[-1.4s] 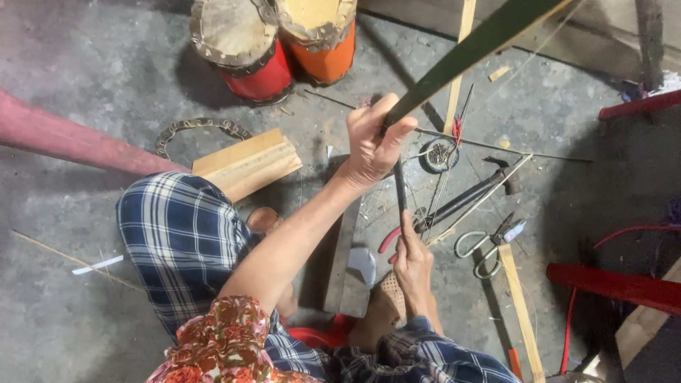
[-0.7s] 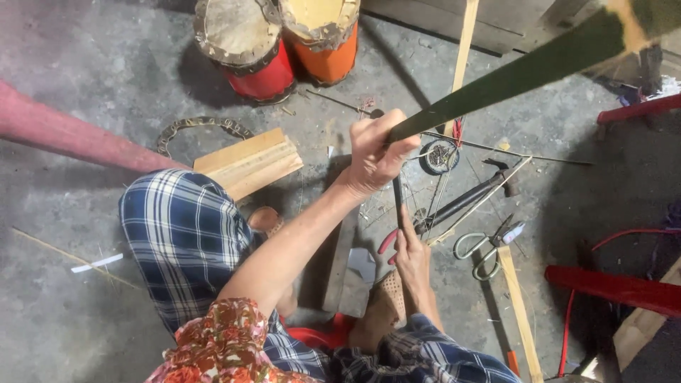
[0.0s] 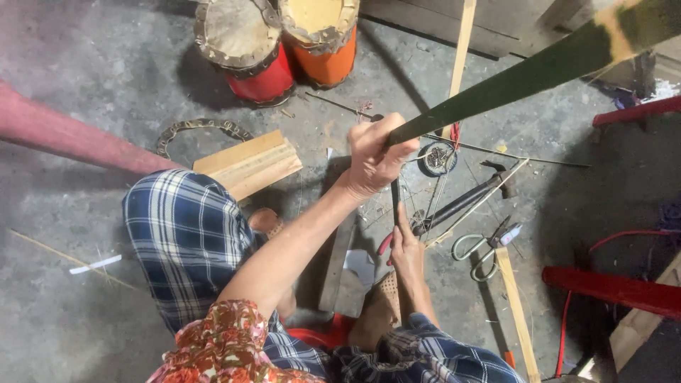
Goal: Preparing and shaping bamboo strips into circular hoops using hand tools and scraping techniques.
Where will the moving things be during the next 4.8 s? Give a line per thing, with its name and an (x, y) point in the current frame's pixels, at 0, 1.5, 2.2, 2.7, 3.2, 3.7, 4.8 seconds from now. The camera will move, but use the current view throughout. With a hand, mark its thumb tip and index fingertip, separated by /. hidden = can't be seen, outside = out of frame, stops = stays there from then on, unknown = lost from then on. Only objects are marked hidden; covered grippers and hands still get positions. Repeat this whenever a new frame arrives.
green-backed bamboo strip: (415, 128) (410, 120) (415, 131) (421, 138) (425, 139) (418, 136) (323, 132)
curved billhook knife: (396, 194) (399, 191) (403, 194) (400, 199) (400, 200) (404, 199) (411, 227)
left hand: (425, 138)/(404, 152) (426, 128)/(412, 141) (427, 136)/(411, 151) (429, 142)/(416, 158) (438, 146)/(408, 158) (430, 142)/(406, 156) (244, 59)/(282, 96)
right hand: (397, 229)/(397, 204) (393, 224)/(395, 197) (404, 228)/(406, 203) (398, 237)/(401, 208) (397, 241)/(400, 213) (404, 233)/(406, 206) (410, 270)/(432, 255)

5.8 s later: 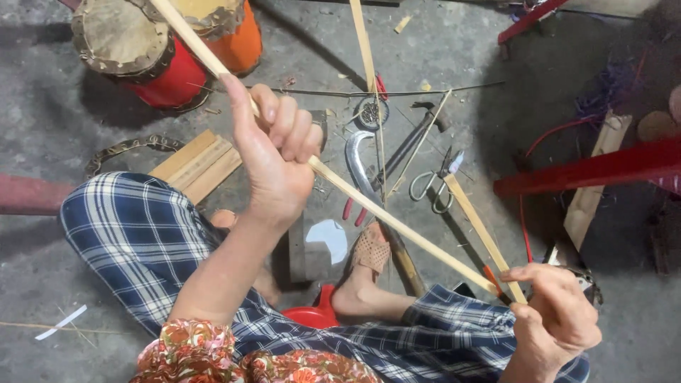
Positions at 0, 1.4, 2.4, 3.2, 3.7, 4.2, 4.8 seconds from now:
green-backed bamboo strip: (311, 161) (132, 104) (132, 124) (190, 145) (191, 154) (199, 162) (197, 168)
flat pale bamboo strip: (490, 245) (490, 245) (490, 245) (490, 245) (490, 245) (490, 245) (542, 266)
black smartphone: (464, 290) (464, 290) (464, 290) (464, 290) (457, 289) (470, 296) (473, 302)
thin bamboo sliver: (383, 181) (383, 181) (379, 156) (432, 86) stops
left hand: (222, 84)/(263, 124) (81, 87)/(130, 119) (86, 116)/(136, 132) (122, 140)/(159, 149) (131, 134)/(156, 152) (131, 151)/(160, 168) (124, 163)/(155, 176)
right hand: (514, 304)/(533, 278) (441, 165)/(444, 160) (383, 238)/(389, 231) (377, 239)/(380, 223) (425, 294)/(457, 298) (442, 298)/(480, 307) (493, 261)/(515, 255)

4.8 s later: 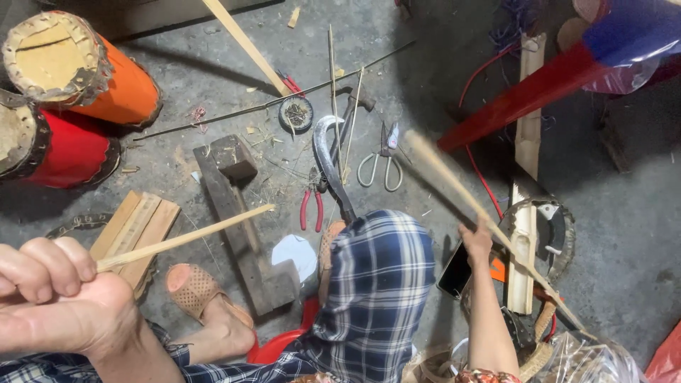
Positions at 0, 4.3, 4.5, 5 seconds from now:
green-backed bamboo strip: (80, 271) outside (92, 382) (232, 262)
flat pale bamboo strip: (492, 226) hidden (415, 228) (415, 228)
left hand: outside/(30, 299) outside outside unknown

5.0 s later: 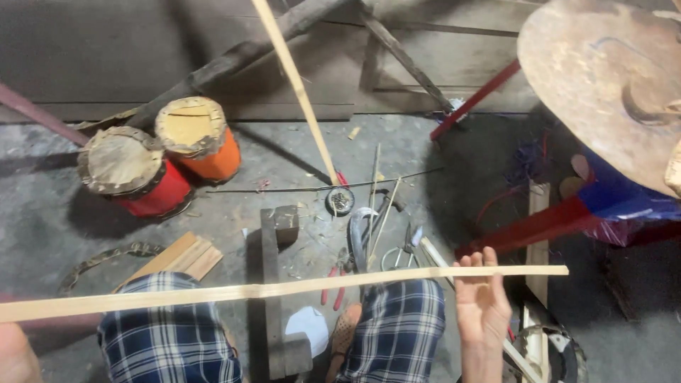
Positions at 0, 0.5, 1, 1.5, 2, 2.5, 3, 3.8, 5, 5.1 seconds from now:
green-backed bamboo strip: (261, 290) (268, 291) (246, 301) (257, 309) (246, 315) (246, 289) (424, 203) (206, 246) (243, 275) (247, 273)
right hand: (498, 272)/(493, 250) (495, 265)/(512, 248) (489, 256)/(492, 256) (381, 284)/(376, 267) (359, 287)/(351, 264) (357, 277)/(351, 255) (373, 263)/(373, 265) (364, 241)/(359, 241) (346, 269)/(343, 259) (340, 267)/(339, 255)

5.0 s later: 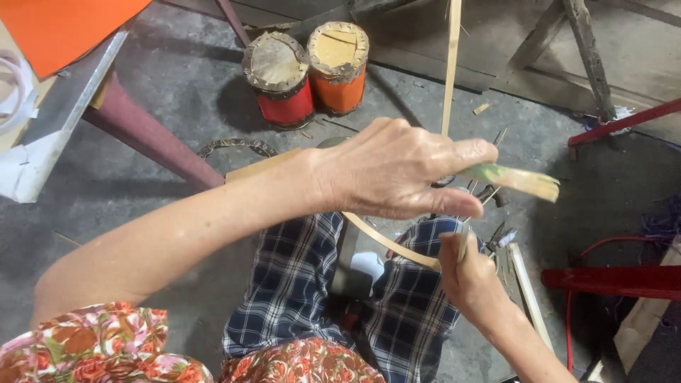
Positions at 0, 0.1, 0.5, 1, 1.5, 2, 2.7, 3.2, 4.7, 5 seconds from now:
green-backed bamboo strip: (352, 218) (355, 217) (343, 210) (326, 175) (326, 175) (330, 176) (327, 178) (320, 170) (321, 165) (327, 160)
left hand: (471, 211)/(486, 150) (474, 221)/(495, 143) (492, 203)/(502, 133) (496, 247)/(491, 178) (496, 258)/(458, 202) (493, 229)/(465, 200) (479, 195)/(460, 207) (476, 265)/(449, 203) (433, 197)/(433, 211) (437, 209)/(424, 218)
right hand: (440, 253)/(443, 242) (434, 248)/(440, 236) (430, 231)/(425, 201) (445, 239)/(456, 225) (438, 257)/(447, 239) (419, 253)/(430, 237) (413, 253)/(428, 241) (419, 258)/(430, 254) (409, 269)/(426, 278) (471, 269)/(449, 220)

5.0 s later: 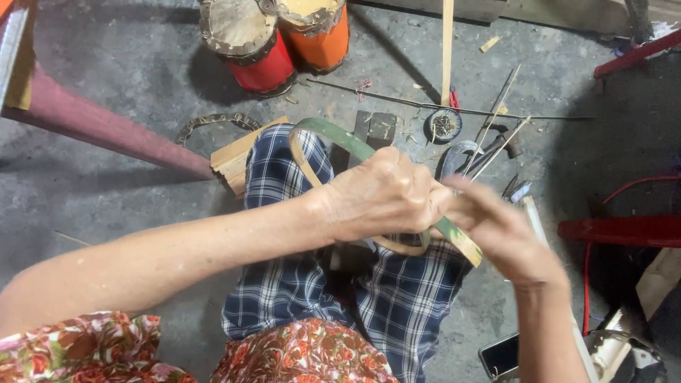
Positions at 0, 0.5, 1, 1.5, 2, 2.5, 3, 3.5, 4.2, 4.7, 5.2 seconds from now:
green-backed bamboo strip: (295, 136) (298, 133) (301, 140) (320, 161) (359, 91) (323, 125) (329, 154) (333, 152) (336, 144) (333, 126) (332, 133)
left hand: (428, 177)/(413, 190) (417, 193)/(403, 195) (420, 178)/(420, 181) (347, 106)/(345, 48) (370, 99)/(372, 89) (330, 37)/(359, 77) (365, 88)/(349, 122) (373, 99)/(356, 138) (367, 96)/(352, 129) (409, 252)/(398, 218) (401, 247)/(397, 211)
right hand: (470, 240)/(444, 186) (401, 241)/(408, 232) (401, 215)/(414, 203) (423, 192)/(430, 215) (508, 138)/(495, 189) (410, 168)/(419, 189) (396, 162)/(397, 188) (392, 170)/(390, 189) (402, 176)/(401, 192) (436, 172)/(435, 205) (426, 181)/(427, 209)

